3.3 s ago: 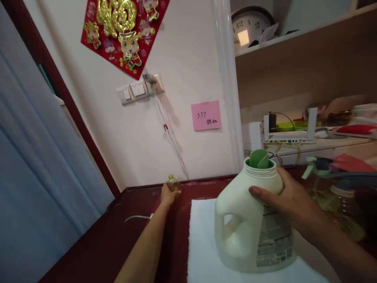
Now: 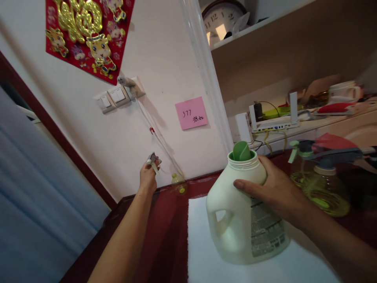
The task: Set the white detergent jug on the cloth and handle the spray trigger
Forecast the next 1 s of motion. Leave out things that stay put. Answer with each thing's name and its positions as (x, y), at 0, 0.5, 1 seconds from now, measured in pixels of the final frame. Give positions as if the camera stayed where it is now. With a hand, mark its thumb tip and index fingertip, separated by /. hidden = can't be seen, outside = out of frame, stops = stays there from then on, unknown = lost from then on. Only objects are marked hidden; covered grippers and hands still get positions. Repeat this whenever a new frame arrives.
small grey spray trigger head with tube: (153, 162) (162, 162) (171, 174)
left hand: (159, 159)/(157, 157) (165, 158)/(165, 158) (172, 169)/(172, 168)

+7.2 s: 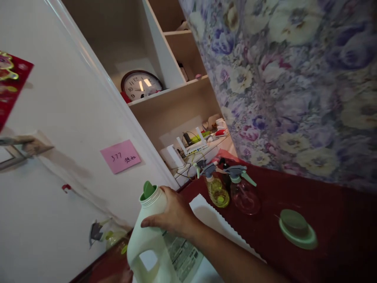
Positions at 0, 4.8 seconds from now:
white detergent jug with green spout: (160, 244) (170, 240)
pink spray bottle with blue-grey trigger: (244, 193) outside

